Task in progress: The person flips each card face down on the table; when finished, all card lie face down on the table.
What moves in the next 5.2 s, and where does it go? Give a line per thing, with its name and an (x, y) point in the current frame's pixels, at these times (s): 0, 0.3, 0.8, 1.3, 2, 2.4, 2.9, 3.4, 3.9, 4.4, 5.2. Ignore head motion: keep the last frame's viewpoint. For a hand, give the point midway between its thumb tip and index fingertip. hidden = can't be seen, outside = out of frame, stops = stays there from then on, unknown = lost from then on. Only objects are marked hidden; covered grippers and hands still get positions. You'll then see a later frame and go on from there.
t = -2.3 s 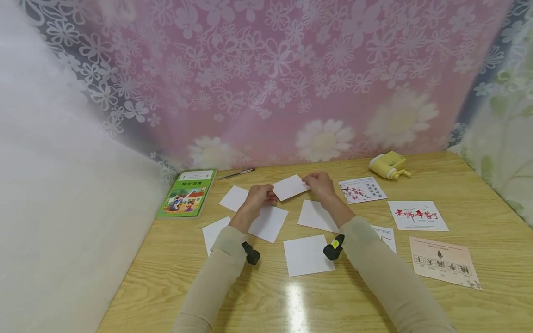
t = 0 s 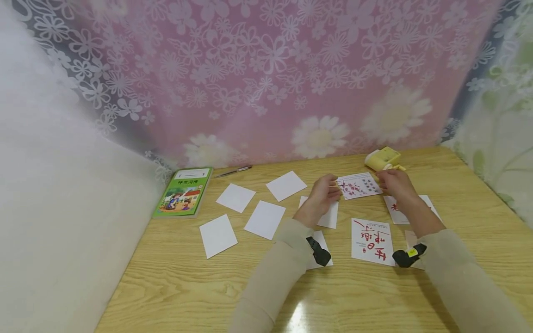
white card with red blossom design: (359, 186) (359, 186) (357, 180) (355, 176) (354, 177) (347, 179) (347, 185) stops
left hand: (341, 180) (342, 182) (342, 182) (339, 175) (340, 180) (332, 177) (331, 176) (331, 180) (338, 180) (362, 197) (356, 219)
right hand: (383, 171) (382, 173) (381, 173) (378, 170) (379, 175) (375, 178) (371, 184) (366, 184) (375, 184) (396, 202) (405, 223)

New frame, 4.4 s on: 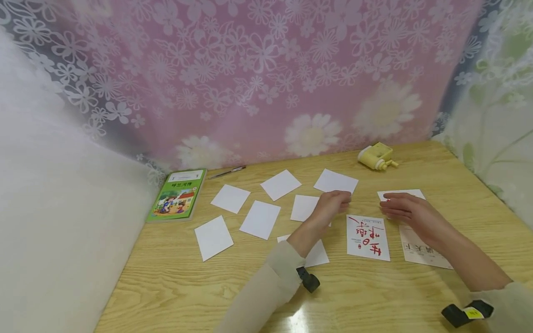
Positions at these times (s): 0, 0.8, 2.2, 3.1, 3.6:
white birthday card with red calligraphy: (367, 238) (367, 238) (372, 221) (369, 219) (359, 226)
left hand: (355, 194) (350, 215) (359, 213) (354, 213) (346, 214)
right hand: (389, 198) (398, 218) (396, 223) (396, 220) (388, 226)

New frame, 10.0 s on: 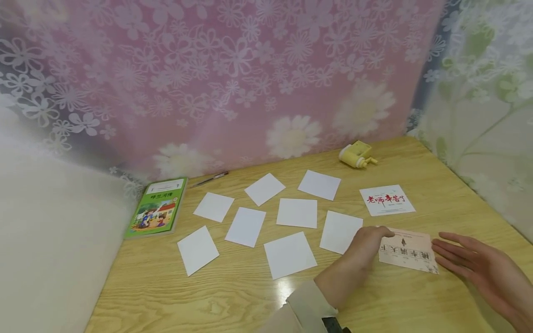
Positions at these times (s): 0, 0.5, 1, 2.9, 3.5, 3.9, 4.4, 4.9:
peach card with dark lettering: (408, 250) (411, 250) (413, 245) (416, 239) (405, 252) stops
left hand: (401, 234) (400, 233) (401, 233) (394, 234) (389, 229) (386, 219) (367, 194) (369, 194)

